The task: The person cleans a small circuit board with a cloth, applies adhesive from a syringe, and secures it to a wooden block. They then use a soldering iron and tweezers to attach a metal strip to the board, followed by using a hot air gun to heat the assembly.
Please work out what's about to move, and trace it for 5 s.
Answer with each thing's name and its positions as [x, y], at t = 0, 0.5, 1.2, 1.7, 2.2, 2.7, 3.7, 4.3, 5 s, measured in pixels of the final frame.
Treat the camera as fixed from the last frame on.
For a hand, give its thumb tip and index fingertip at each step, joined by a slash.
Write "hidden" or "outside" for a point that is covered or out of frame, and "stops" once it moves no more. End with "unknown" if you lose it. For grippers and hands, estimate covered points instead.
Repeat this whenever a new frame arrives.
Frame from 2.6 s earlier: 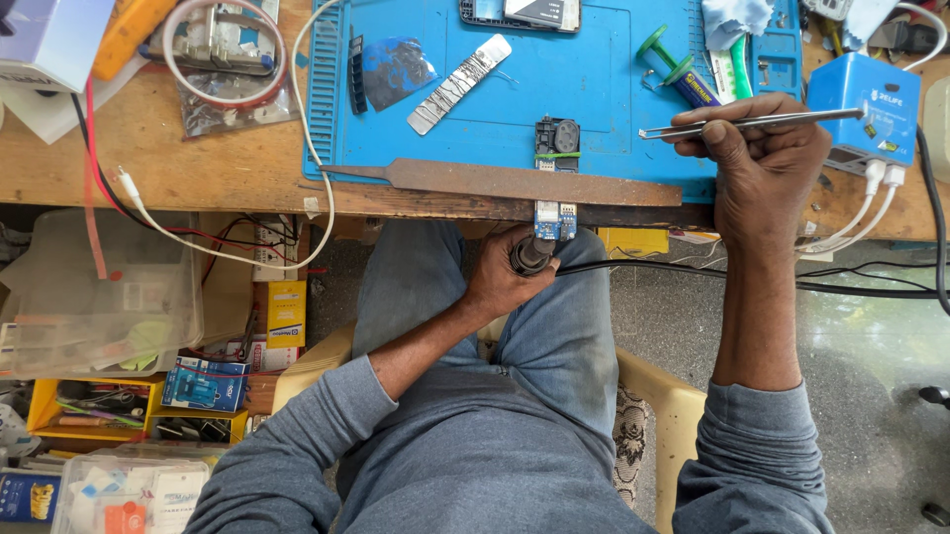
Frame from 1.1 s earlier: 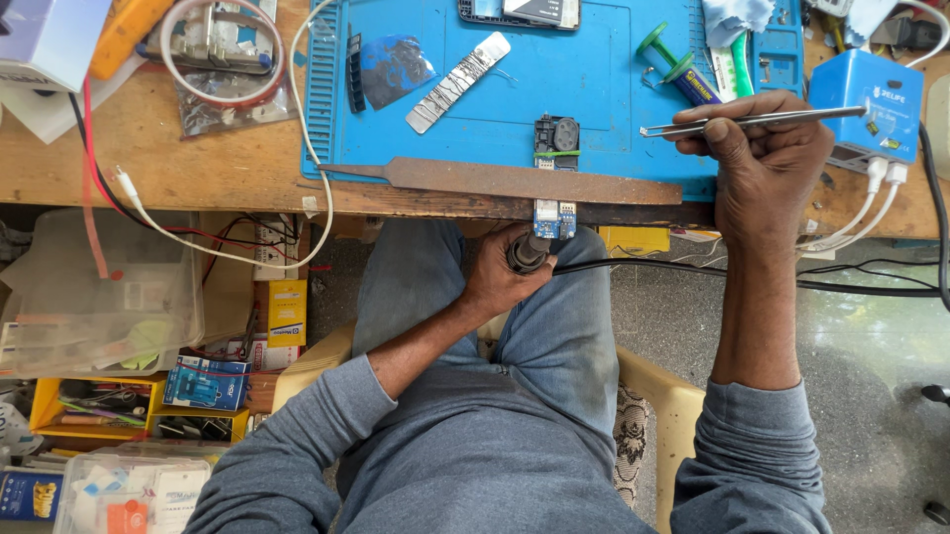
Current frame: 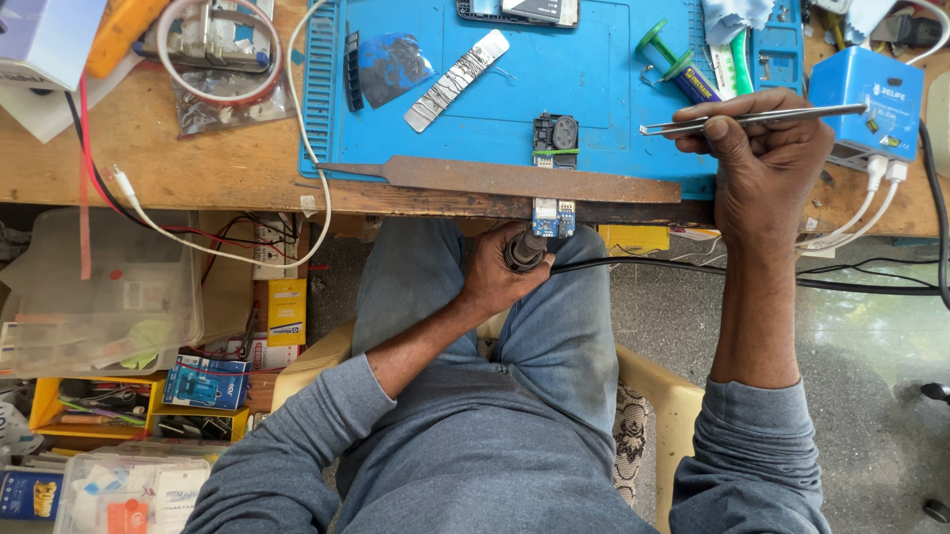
metal tweezers: [753, 119] [752, 119] [718, 242] [690, 249] [679, 240] [676, 234] [676, 234] [672, 242] [647, 248]
left hand: [550, 261]/[545, 247] [552, 262]/[546, 246] [555, 260]/[550, 245] [557, 258]/[549, 247] [558, 258]/[551, 245] [560, 259]/[553, 245] [562, 260]/[556, 244] [563, 260]/[558, 241] [562, 258]/[560, 235]
right hand: [712, 110]/[720, 114] [712, 113]/[718, 116] [663, 241]/[695, 236] [637, 242]/[662, 236] [626, 240]/[647, 232] [623, 233]/[643, 225] [620, 236]/[641, 226] [616, 242]/[636, 231] [598, 242]/[612, 236]

